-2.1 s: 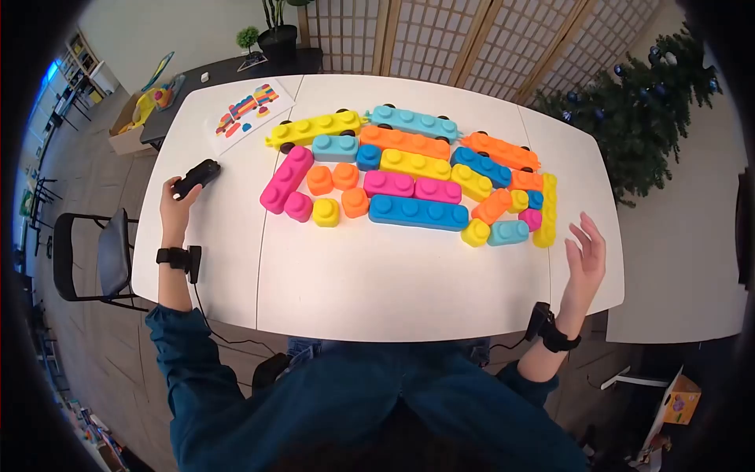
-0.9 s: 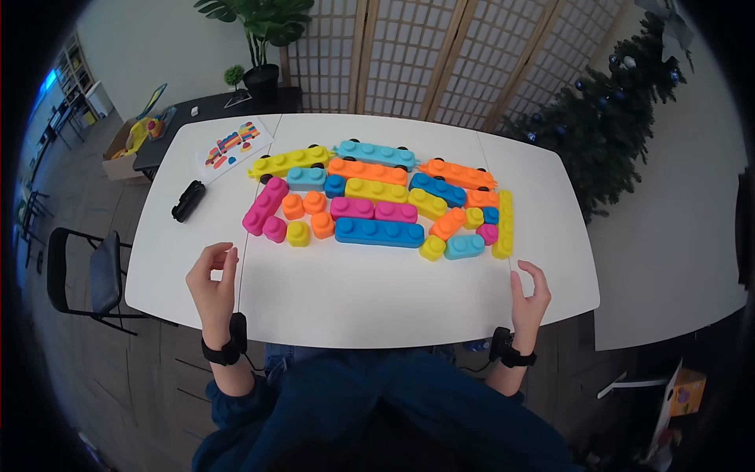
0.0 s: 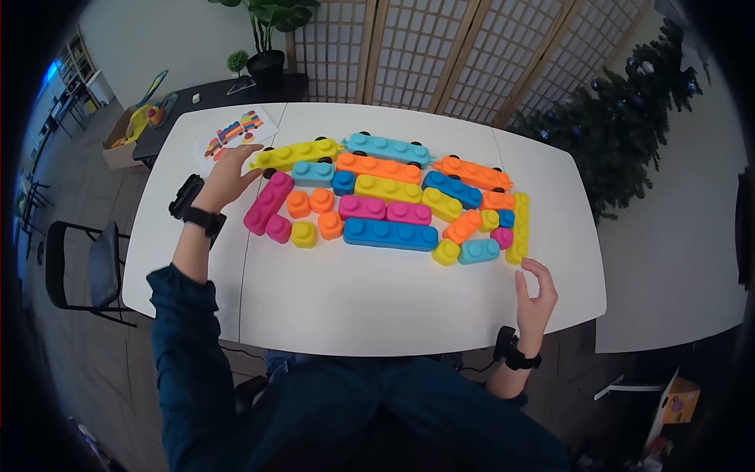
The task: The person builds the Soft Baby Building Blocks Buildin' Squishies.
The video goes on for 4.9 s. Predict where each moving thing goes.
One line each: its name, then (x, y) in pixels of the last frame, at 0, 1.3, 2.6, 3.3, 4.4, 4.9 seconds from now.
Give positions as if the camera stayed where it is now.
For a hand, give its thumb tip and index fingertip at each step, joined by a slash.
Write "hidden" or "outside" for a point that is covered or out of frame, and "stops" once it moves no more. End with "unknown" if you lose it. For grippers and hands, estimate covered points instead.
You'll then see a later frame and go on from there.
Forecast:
yellow wheeled base block: (296, 153) (327, 199) (382, 277) stops
pink single-stud block: (278, 228) (278, 228) (278, 228) (282, 230) (343, 273) (344, 273)
left hand: (260, 171)/(260, 146) (288, 218)/(297, 178) (346, 291)/(350, 258) (277, 238)/(288, 211) (343, 279)/(348, 261) (346, 279)/(347, 261)
right hand: (519, 271)/(525, 262) (491, 264)/(498, 252) (422, 286)/(422, 270) stops

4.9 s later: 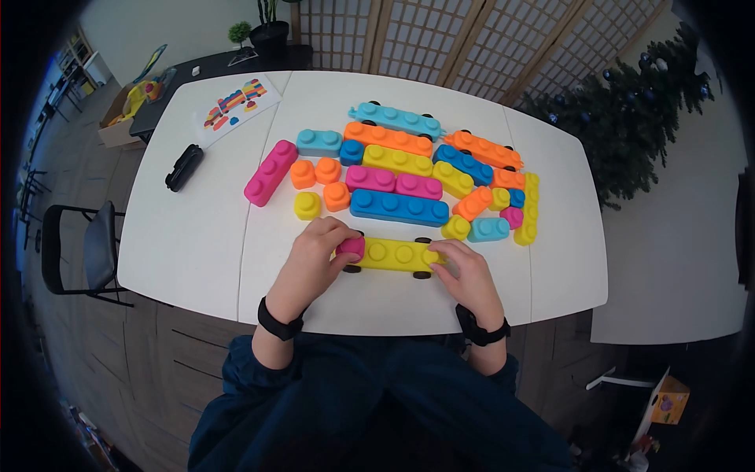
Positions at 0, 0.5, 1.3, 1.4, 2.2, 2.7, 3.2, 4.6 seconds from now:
pink three-stud block: (271, 172) (271, 172) (271, 170) (267, 173) (407, 244) stops
left hand: (353, 254)/(355, 235) (352, 259)/(359, 231) (263, 194)/(249, 177) (258, 195)/(246, 180) (370, 263)/(376, 217) (349, 261)/(351, 232) (351, 256)/(354, 231) (316, 219)/(316, 185)

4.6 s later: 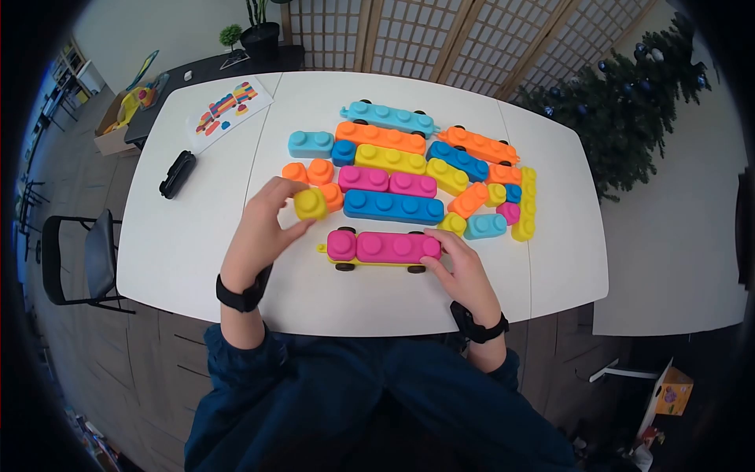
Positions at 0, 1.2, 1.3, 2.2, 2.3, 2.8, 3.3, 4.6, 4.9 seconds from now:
pink three-stud block: (398, 248) (390, 249) (390, 250) (387, 247) (386, 248) (387, 248) (390, 258) (384, 261) (383, 261)
yellow single-stud block: (310, 204) (360, 243) stops
light blue two-stud block: (310, 144) (310, 144) (310, 144) (310, 144) (311, 144) (327, 147) (401, 229) (402, 244) (402, 244)
left hand: (309, 221)/(307, 188) (359, 259)/(359, 226) (358, 259)/(358, 226) (295, 146)/(295, 124) (296, 143)/(296, 124) (310, 152)/(303, 135) (375, 244)/(377, 204) (355, 256)/(354, 224) (355, 256)/(353, 225)
right hand: (422, 256)/(428, 229) (411, 257)/(417, 230) (411, 258)/(417, 229) (408, 258)/(415, 230) (408, 258)/(415, 230) (411, 257)/(419, 218) (420, 247)/(425, 209) (409, 255)/(424, 231) (409, 255)/(423, 229)

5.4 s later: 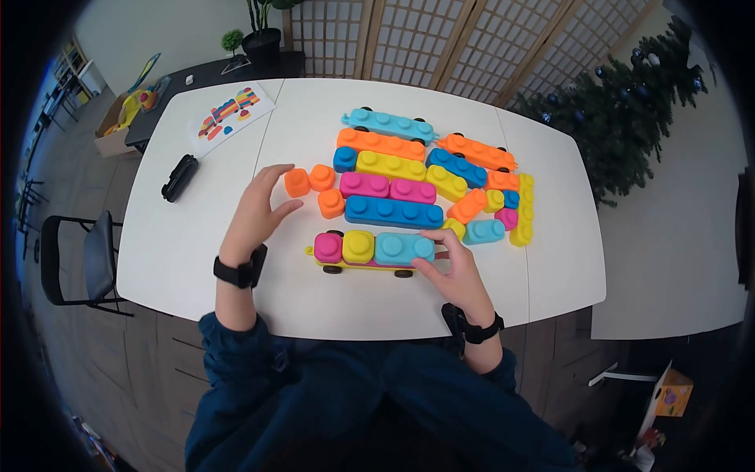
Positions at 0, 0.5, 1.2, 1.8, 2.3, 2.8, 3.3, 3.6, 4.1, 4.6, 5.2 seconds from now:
yellow wheeled base block: (368, 268) (368, 266) (362, 267) (349, 266) (350, 266) (350, 266) (357, 266) (352, 266) (355, 267) (357, 269) (351, 263)
pink single-stud block: (328, 247) (327, 246) (319, 253) (312, 258) (308, 246) (309, 255) (309, 249) (309, 246) (312, 249) hidden hidden
pink three-stud block: (385, 265) (385, 264) (371, 263) (359, 262) (362, 262) (361, 263) (364, 263) (362, 263) (362, 263) (363, 266) (315, 195)
yellow single-stud block: (357, 247) (357, 245) (340, 250) (335, 251) (336, 244) (336, 247) (336, 242) (335, 244) (334, 246) (335, 249) (312, 251)
light blue two-stud block: (403, 249) (403, 248) (389, 248) (388, 248) (389, 247) (388, 250) (388, 251) (382, 260) (384, 260) (383, 262) (321, 186)
orange single-stud block: (297, 182) (294, 175) (367, 240) (370, 241) (369, 241) (369, 243) (369, 241) (368, 241) (369, 242) (369, 244) (347, 243)
orange single-stud block: (321, 177) (321, 177) (321, 177) (321, 177) (321, 177) (378, 196) (415, 230) (402, 243) (403, 243) (403, 243) (387, 239)
left hand: (300, 199)/(295, 167) (294, 190)/(295, 164) (361, 259)/(373, 221) (348, 236)/(354, 190) (317, 184)/(328, 166) (359, 201)/(381, 177) (351, 252)/(360, 206) (334, 258)/(333, 224) (335, 266)/(338, 225) (335, 266)/(342, 229) (313, 262)/(322, 220)
right hand: (411, 260)/(422, 233) (416, 262)/(422, 229) (396, 262)/(404, 228) (395, 262)/(402, 227) (395, 262)/(403, 228) (402, 240)/(414, 194) (418, 244)/(426, 206) (407, 261)/(409, 228) (407, 261)/(409, 228) (400, 263)/(405, 223) (405, 264)/(426, 199)

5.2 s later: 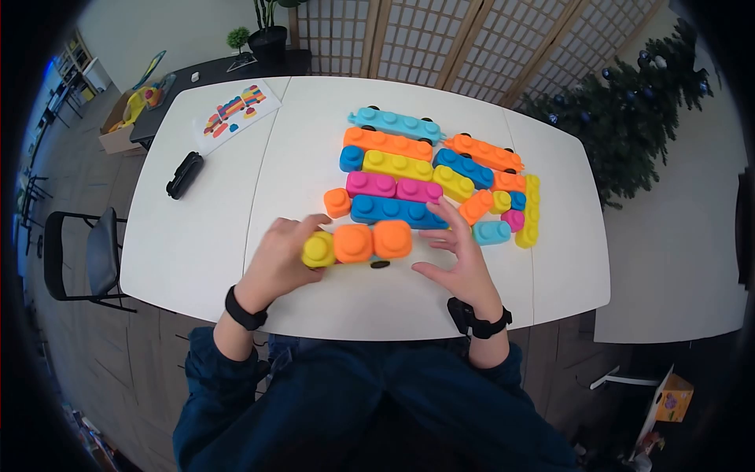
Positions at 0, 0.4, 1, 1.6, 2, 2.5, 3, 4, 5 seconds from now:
yellow wheeled base block: (356, 263) (292, 165) (302, 181) stops
pink three-stud block: (321, 194) (295, 153) (306, 170) stops
yellow single-stud block: (317, 250) (254, 159) (272, 172) stops
light blue two-stud block: (328, 185) (293, 140) (309, 155) stops
orange single-stud block: (353, 243) (270, 129) (289, 145) stops
orange single-stud block: (393, 240) (295, 110) (312, 127) stops
light blue wheeled base block: (396, 124) (396, 124) (396, 124) (396, 124) (391, 122) (417, 107) (392, 256) stops
left hand: (318, 262)/(328, 219) (269, 181)/(256, 141) (284, 191)/(272, 154) (283, 187)/(271, 155) (280, 195)/(250, 155) (305, 212)/(295, 188) (351, 274)/(350, 214) (354, 272)/(360, 235) (354, 271)/(359, 234)
right hand: (410, 265)/(433, 199) (411, 268)/(425, 210) (429, 261)/(432, 215) (435, 131)/(439, 113) (415, 137)/(410, 114) (443, 136)/(439, 103) (423, 271)/(415, 237) (428, 264)/(433, 246) (423, 160)/(428, 149)

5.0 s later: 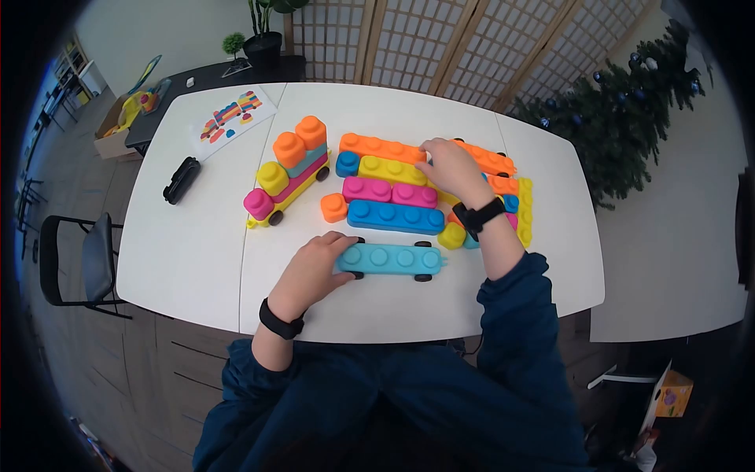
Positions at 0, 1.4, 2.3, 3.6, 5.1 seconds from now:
light blue wheeled base block: (390, 260) (391, 272) (384, 272) (383, 271) (377, 271)
orange four-stud block: (382, 149) (395, 255) (389, 255) (387, 255) (381, 255)
dark blue single-stud block: (347, 164) (347, 164) (347, 164) (346, 247) (338, 246)
left hand: (352, 275)/(357, 238) (357, 261)/(355, 227) (342, 215)/(345, 199) (336, 254)/(348, 230) (345, 267)/(345, 224)
right hand: (418, 165)/(423, 155) (437, 257)/(444, 240) (425, 262)/(435, 246) (423, 262)/(431, 245) (417, 262)/(427, 245)

